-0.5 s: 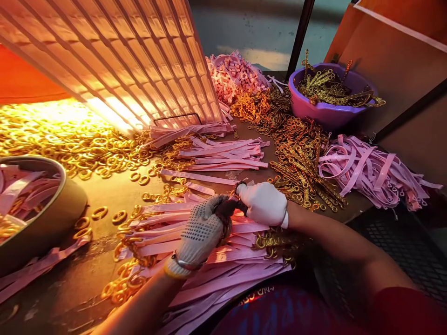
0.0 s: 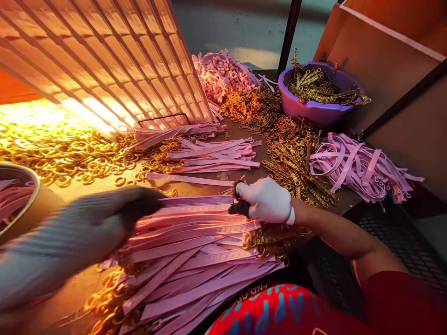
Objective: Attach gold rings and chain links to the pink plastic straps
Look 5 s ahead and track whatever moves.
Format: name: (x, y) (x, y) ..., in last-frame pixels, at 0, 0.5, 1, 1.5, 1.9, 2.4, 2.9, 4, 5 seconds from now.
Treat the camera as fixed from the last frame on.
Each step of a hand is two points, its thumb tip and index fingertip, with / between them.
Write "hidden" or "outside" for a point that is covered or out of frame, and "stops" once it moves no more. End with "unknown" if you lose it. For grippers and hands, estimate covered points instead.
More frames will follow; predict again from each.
bunch of gold rings: hidden (160, 222) (213, 215) (228, 185) (219, 229) hidden hidden (216, 222) (204, 205)
pink plastic strap: (196, 201) (211, 204) hidden hidden hidden hidden hidden hidden hidden
pink plastic strap: (190, 180) (190, 180) (190, 180) (190, 180) (190, 180) (190, 180) (182, 181) (193, 191) (226, 189)
gold chain link piece: (239, 189) (264, 192) hidden hidden hidden hidden hidden hidden hidden
gold chain link piece: hidden hidden (269, 156) (235, 181) (237, 180) (246, 173) (247, 175) (235, 188) hidden
left hand: (176, 206)/(180, 201) (181, 182)/(197, 188) (227, 192)/(238, 185) (246, 199)/(245, 178) (234, 199)/(230, 212) (226, 174)/(226, 183) (233, 182)/(229, 184) (233, 198)/(231, 209) (214, 172)/(225, 182)
right hand: (236, 210)/(238, 200) (272, 160)/(271, 161) (269, 157)/(264, 155) (218, 209)/(215, 193) (242, 198)/(231, 187) (245, 177)/(245, 178) (252, 182)/(245, 176) (246, 199)/(239, 193) (265, 168)/(263, 168)

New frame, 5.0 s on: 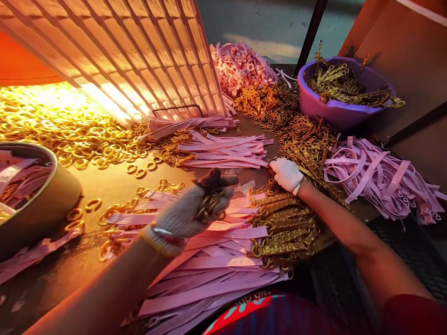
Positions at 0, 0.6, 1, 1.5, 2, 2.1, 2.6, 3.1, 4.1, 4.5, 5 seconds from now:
bunch of gold rings: (210, 206) (226, 201) (221, 214) (217, 226) (226, 223) (227, 222) (254, 176) hidden hidden hidden hidden
pink plastic strap: hidden hidden hidden hidden hidden hidden hidden hidden (209, 182) (206, 185) (190, 180)
gold chain link piece: (272, 170) (241, 194) (252, 184) (253, 183) (250, 188) (253, 185) (273, 169) (274, 169) (246, 187) (246, 192) (241, 194)
left hand: (223, 172)/(233, 183) (237, 180)/(240, 173) (230, 187)/(234, 188) (232, 195)/(230, 204) (247, 199)/(239, 211) (245, 189)/(235, 202) (269, 159)/(267, 166) (255, 146)/(254, 145) (248, 205)/(246, 209) (241, 205)/(247, 213) unknown
right hand: (275, 170)/(272, 170) (249, 206)/(231, 195) (246, 201)/(239, 176) (244, 200)/(239, 183) (255, 210)/(252, 205) (255, 206)/(254, 199) (272, 177)/(270, 181) (276, 182)/(269, 173) (255, 195)/(253, 192) (259, 204)/(253, 193) (252, 209)/(250, 200)

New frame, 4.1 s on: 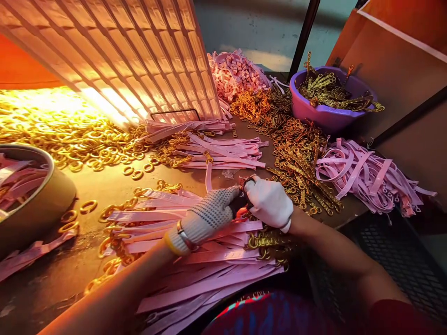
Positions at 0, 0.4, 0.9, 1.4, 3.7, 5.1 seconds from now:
pink plastic strap: (209, 179) (206, 181) (191, 177) (227, 191) hidden hidden
pink plastic strap: hidden hidden hidden hidden (214, 165) (199, 185)
gold chain link piece: hidden hidden hidden (276, 170) (278, 165) (238, 189)
right hand: (252, 191)/(250, 189) (256, 200)/(250, 190) (249, 205)/(247, 197) (277, 171)/(277, 173) (278, 167)/(271, 164) (250, 204)/(241, 196)

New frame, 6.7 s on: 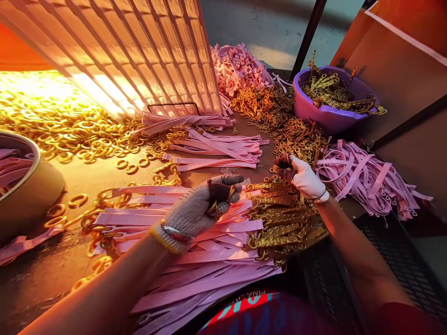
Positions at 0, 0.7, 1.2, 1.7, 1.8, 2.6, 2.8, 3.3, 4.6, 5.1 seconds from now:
bunch of gold rings: (222, 203) (233, 210) (225, 219) (214, 224) (212, 225) (220, 227) (218, 222) (215, 226) (224, 211) hidden
gold chain link piece: (282, 174) (281, 189) (279, 187) (280, 175) (269, 185) (267, 180) (264, 175) (257, 183) (252, 187) (280, 164)
left hand: (235, 187)/(242, 179) (241, 185)/(241, 187) (242, 190)/(233, 200) (234, 189)/(235, 191) (232, 190)/(234, 194) (242, 195)/(235, 205) (238, 191)/(231, 204) (235, 192)/(240, 196) (242, 181)/(238, 188) (256, 166)/(255, 166)
right hand: (276, 172)/(275, 166) (273, 184)/(272, 176) (270, 183)/(269, 171) (280, 178)/(279, 156) (284, 210)/(274, 199) (265, 181)/(264, 182) (268, 187)/(250, 175) (256, 191)/(249, 190) (254, 194)/(256, 196) (281, 166)/(275, 159)

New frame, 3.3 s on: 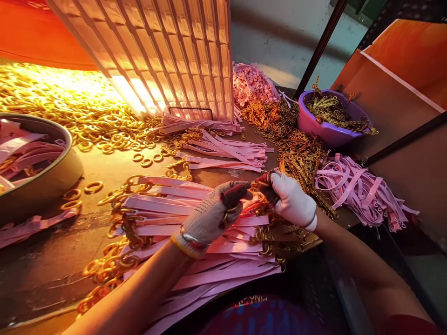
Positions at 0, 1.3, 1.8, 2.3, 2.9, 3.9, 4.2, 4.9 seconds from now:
bunch of gold rings: (229, 216) (236, 203) hidden hidden hidden hidden hidden (224, 214)
pink plastic strap: (223, 165) (223, 165) (216, 163) (216, 163) (218, 176) stops
gold chain link piece: (264, 183) (259, 187) (283, 169) (268, 175) (247, 183) (260, 187) (266, 189) hidden
left hand: (248, 187)/(251, 192) (254, 179)/(250, 185) (261, 170)/(260, 169) (259, 167)/(255, 173) (247, 191)/(242, 198) (245, 194)/(247, 197) (256, 194)/(256, 194) (242, 193)/(249, 190)
right hand: (265, 189)/(259, 187) (262, 192)/(263, 195) (286, 171)/(280, 164) unknown

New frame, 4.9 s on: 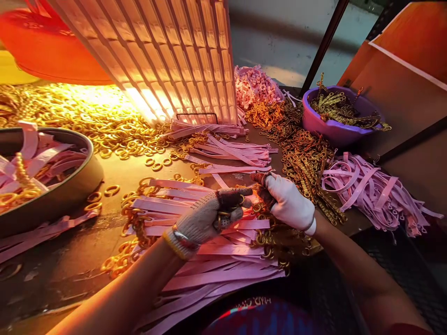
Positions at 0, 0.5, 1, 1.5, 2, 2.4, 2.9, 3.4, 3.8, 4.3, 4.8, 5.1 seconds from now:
bunch of gold rings: (225, 217) (233, 216) hidden hidden hidden hidden hidden hidden hidden hidden hidden (229, 202)
pink plastic strap: (234, 169) (234, 169) (234, 169) (234, 169) (226, 169) (222, 169) (216, 175) (216, 177) (218, 178) (219, 175) (226, 187) (226, 187)
gold chain link piece: (261, 189) (262, 185) (261, 186) (260, 197) (277, 181) (271, 178) (258, 181) (255, 184) (255, 185) (253, 188) (281, 197) (281, 197)
left hand: (243, 196)/(250, 192) (251, 184)/(242, 192) (258, 189)/(255, 191) (268, 174)/(263, 183) (278, 172)/(274, 167) (263, 172)/(260, 178) (257, 184)/(252, 194) (251, 188)/(245, 200) (253, 190)/(248, 199) (245, 187)/(243, 194) unknown
right hand: (268, 195)/(253, 186) (265, 196)/(264, 190) (263, 196)/(256, 192) (265, 190)/(266, 190) (279, 187)/(273, 182) (277, 188)/(268, 181) (265, 194)/(259, 188) (266, 194)/(257, 186) (264, 198)/(257, 191) (264, 198)/(258, 192) (295, 164)/(295, 165) (298, 164)/(296, 163)

